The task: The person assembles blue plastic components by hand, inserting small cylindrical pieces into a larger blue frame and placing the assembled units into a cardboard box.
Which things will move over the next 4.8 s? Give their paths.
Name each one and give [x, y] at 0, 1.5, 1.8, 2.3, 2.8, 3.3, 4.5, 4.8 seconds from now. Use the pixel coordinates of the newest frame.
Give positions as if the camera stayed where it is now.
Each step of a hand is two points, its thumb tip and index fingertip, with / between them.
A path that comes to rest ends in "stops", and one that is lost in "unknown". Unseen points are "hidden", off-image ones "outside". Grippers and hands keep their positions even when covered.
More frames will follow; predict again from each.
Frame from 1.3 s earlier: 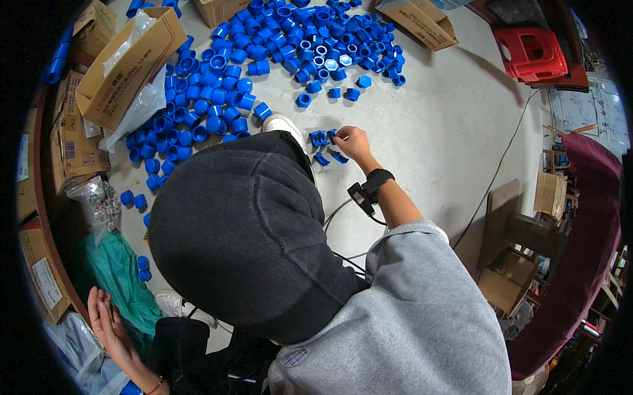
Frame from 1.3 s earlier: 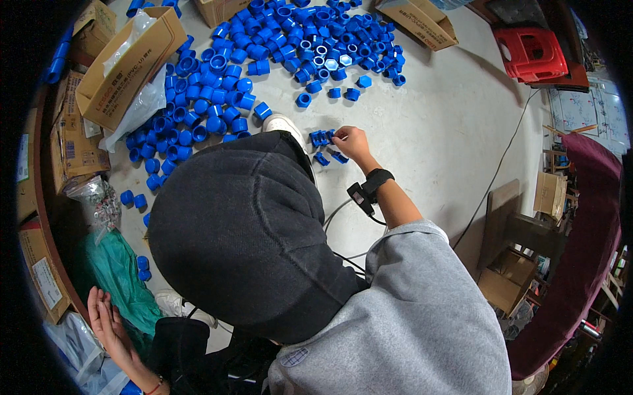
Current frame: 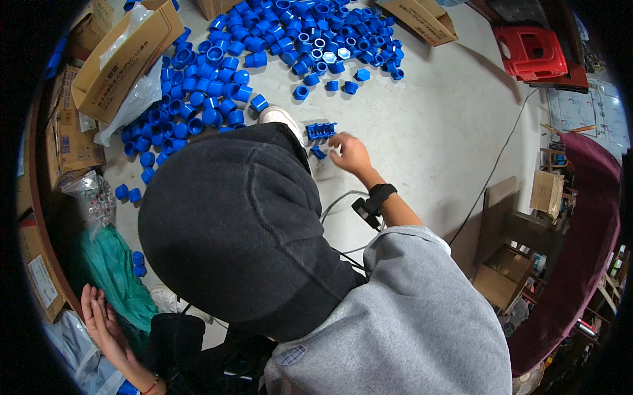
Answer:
row of blue plastic clips: [320, 130] [326, 131] [322, 130] [321, 114] [316, 78] outside [113, 340] [118, 339]
small blue plastic clip: [318, 152] [341, 130] hidden hidden hidden hidden hidden hidden
left hand: [90, 300]/[85, 282] [88, 293]/[85, 276] [90, 298]/[85, 280] [91, 299]/[85, 283] [94, 303]/[87, 286] [81, 333]/[69, 314] [122, 362]/[101, 354] [128, 363]/[104, 357]
right hand: [332, 148]/[334, 143] [342, 140]/[343, 130] [336, 140]/[339, 128] [351, 122]/[350, 122] [359, 121]/[361, 120] outside [106, 354]/[107, 348] [110, 346]/[113, 344]

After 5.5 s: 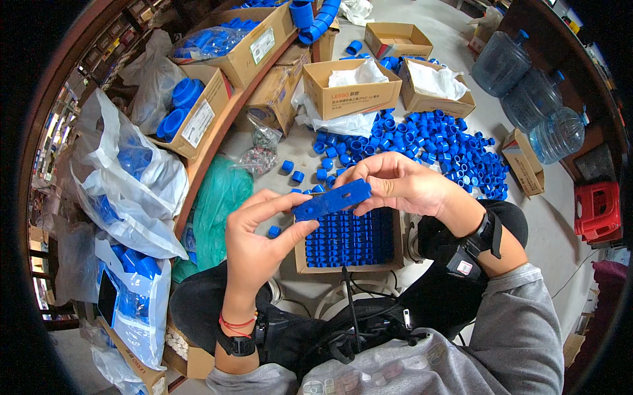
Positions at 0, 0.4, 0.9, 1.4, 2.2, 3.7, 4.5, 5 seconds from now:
row of blue plastic clips: [331, 200] [335, 203] [341, 204] [344, 201] [334, 205] [325, 200] [326, 189] [338, 186]
left hand: [311, 224]/[305, 197] [313, 224]/[307, 197] [322, 227]/[315, 201] [333, 227]/[322, 197] [322, 223]/[315, 199] [319, 217]/[306, 196] [316, 217]/[305, 195] [332, 219]/[319, 186]
right hand: [367, 180]/[358, 187] [371, 178]/[352, 187] [379, 176]/[355, 185] [373, 172]/[347, 181] [360, 180]/[340, 188] [349, 174]/[340, 187] [339, 189]/[340, 210] [346, 186]/[349, 196]

